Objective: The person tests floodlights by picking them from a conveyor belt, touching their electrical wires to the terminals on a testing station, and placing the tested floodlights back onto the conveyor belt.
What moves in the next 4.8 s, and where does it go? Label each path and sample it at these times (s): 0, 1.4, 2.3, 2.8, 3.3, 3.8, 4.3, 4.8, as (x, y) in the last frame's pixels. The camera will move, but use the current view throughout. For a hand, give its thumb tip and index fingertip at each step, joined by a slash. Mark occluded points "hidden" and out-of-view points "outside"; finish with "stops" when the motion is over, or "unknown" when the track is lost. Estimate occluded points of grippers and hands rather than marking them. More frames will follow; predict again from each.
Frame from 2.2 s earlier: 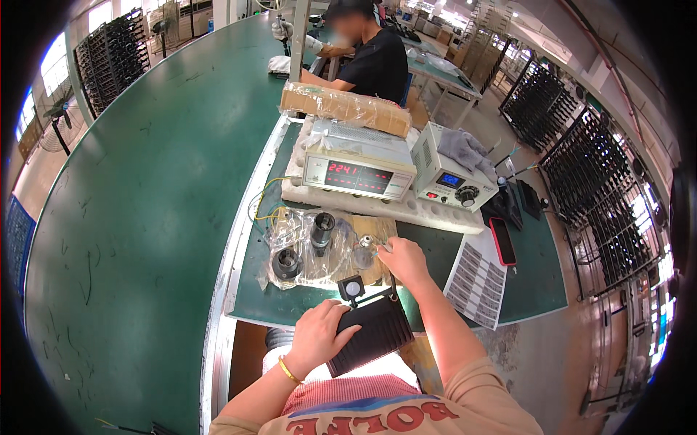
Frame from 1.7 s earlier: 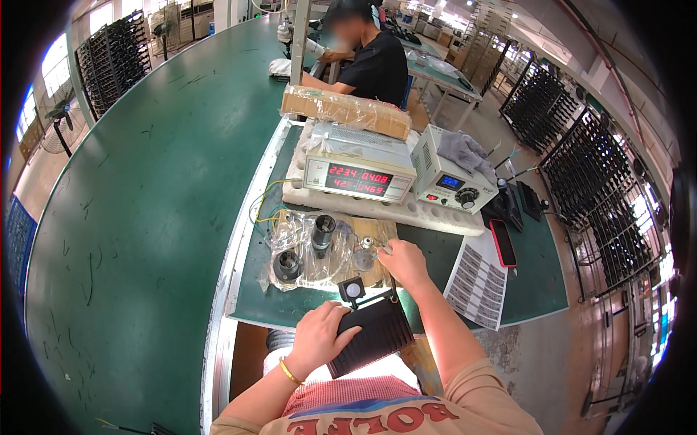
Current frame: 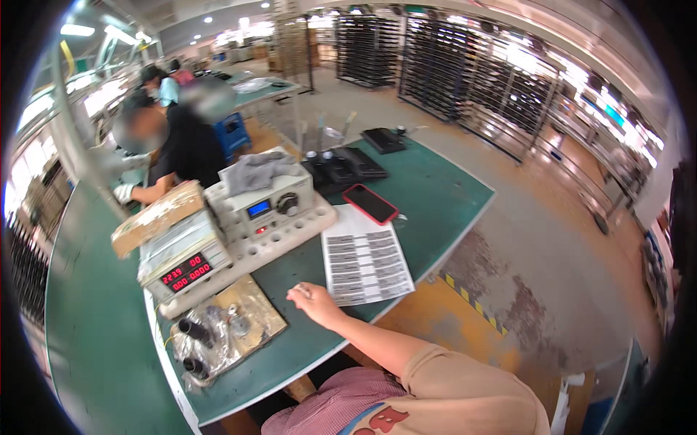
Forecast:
left hand: outside (157, 382)/(160, 388) (157, 383)/(160, 389) (157, 382)/(160, 388) (158, 383)/(161, 389) (157, 382)/(161, 388) (156, 382)/(162, 388) (152, 382)/(146, 378)

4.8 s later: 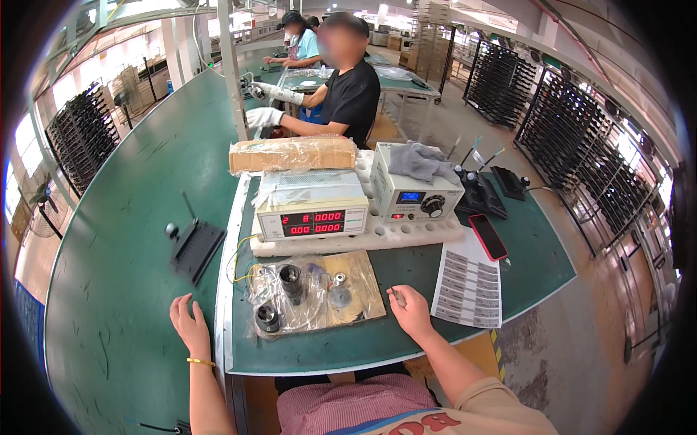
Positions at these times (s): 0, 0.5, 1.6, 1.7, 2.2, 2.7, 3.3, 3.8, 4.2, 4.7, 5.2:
black floodlight with motion sensor: (197, 250) (191, 286) (190, 375) (226, 386) (380, 382) (377, 383) (366, 377) (355, 367) (354, 366) (353, 365) (337, 376)
small metal hand tool: (399, 297) (399, 298) (396, 297) (399, 294) (414, 296) (404, 296) (391, 279) (361, 278) (358, 278) (357, 278) (386, 285)
left hand: (193, 305)/(188, 298) (195, 286)/(191, 281) (169, 379)/(159, 375) (197, 390)/(184, 377) (357, 373)/(341, 359) (356, 372)/(340, 359) (351, 371)/(336, 357) (347, 366)/(331, 351) stops
right hand: (391, 298)/(394, 291) (392, 299)/(395, 292) (390, 297)/(392, 290) (389, 294)/(389, 287) (390, 299)/(377, 296) (385, 295)/(388, 293) (379, 283)/(382, 282) (355, 285)/(361, 284) (355, 284)/(360, 281) (356, 285)/(360, 281) (376, 256)/(374, 264)

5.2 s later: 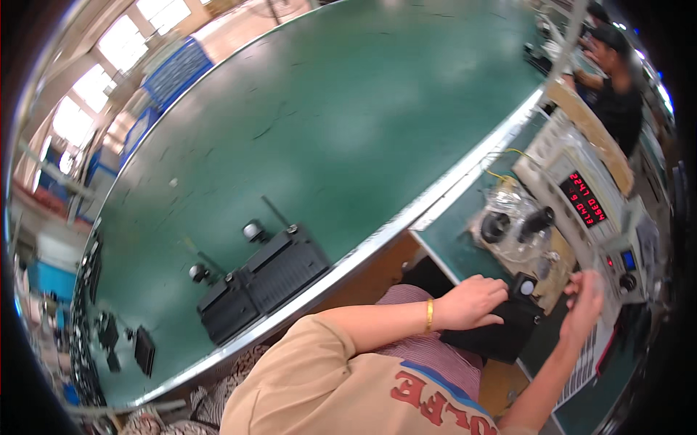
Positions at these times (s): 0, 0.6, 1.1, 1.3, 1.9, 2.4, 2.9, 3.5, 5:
black floodlight with motion sensor: (283, 269) (283, 269) (283, 269) (281, 285) hidden hidden hidden hidden hidden
black floodlight with motion sensor: (495, 324) (355, 217) (363, 224) (350, 232) (237, 314) (207, 300) hidden hidden hidden
black floodlight with motion sensor: (227, 309) (227, 309) (227, 309) (207, 320) hidden hidden hidden hidden hidden
small metal hand tool: (574, 298) (568, 325) (572, 320) (571, 320) (573, 317) (559, 316) (554, 312) stops
left hand: (499, 322)/(503, 299) (338, 199)/(325, 189) (385, 187)/(382, 187) (369, 194)/(364, 194) (250, 278)/(246, 278) (341, 204)/(342, 192) (410, 150)/(408, 137) (408, 149)/(407, 137) unknown
right hand: (592, 272)/(584, 275) (584, 308)/(581, 302) (568, 309)/(563, 305) (566, 310)/(561, 307) (565, 307)/(561, 303) (554, 308)/(550, 306) stops

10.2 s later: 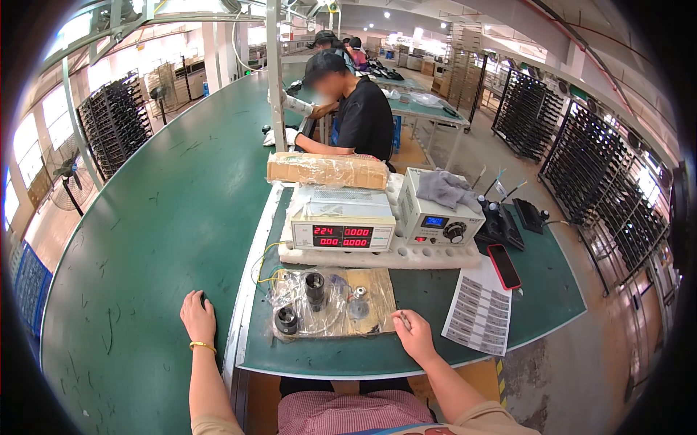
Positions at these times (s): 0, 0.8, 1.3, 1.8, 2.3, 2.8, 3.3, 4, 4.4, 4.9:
black floodlight with motion sensor: hidden hidden hidden hidden hidden (238, 183) (238, 183) (244, 182) (235, 235) (226, 358)

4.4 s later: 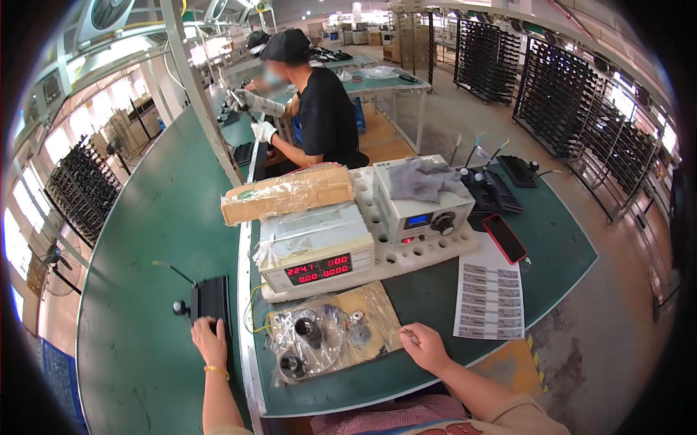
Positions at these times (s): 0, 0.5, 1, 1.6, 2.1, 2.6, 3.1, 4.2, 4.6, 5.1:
black floodlight with motion sensor: (210, 303) (246, 421) (246, 432) (224, 433) outside (413, 431) (404, 428) (381, 417) (371, 412) (372, 409)
small metal hand tool: (412, 337) (405, 332) (409, 331) (416, 325) (433, 318) (434, 327) (419, 340) (398, 309) (380, 310) (376, 307)
left hand: (219, 323)/(212, 323) (224, 422)/(226, 429) (215, 420)/(205, 419) (215, 415)/(206, 416) (357, 424)/(341, 411) (380, 399)/(367, 387) (384, 402)/(370, 388) (370, 405)/(355, 391) stops
right hand: (402, 337)/(404, 332) (396, 335)/(395, 327) (400, 333)/(396, 326) (406, 326)/(402, 322) (420, 325)/(410, 326) (412, 339)/(408, 332) (422, 332)/(419, 327) (388, 316)/(395, 313) (374, 316)/(382, 313) (376, 314)/(382, 311)

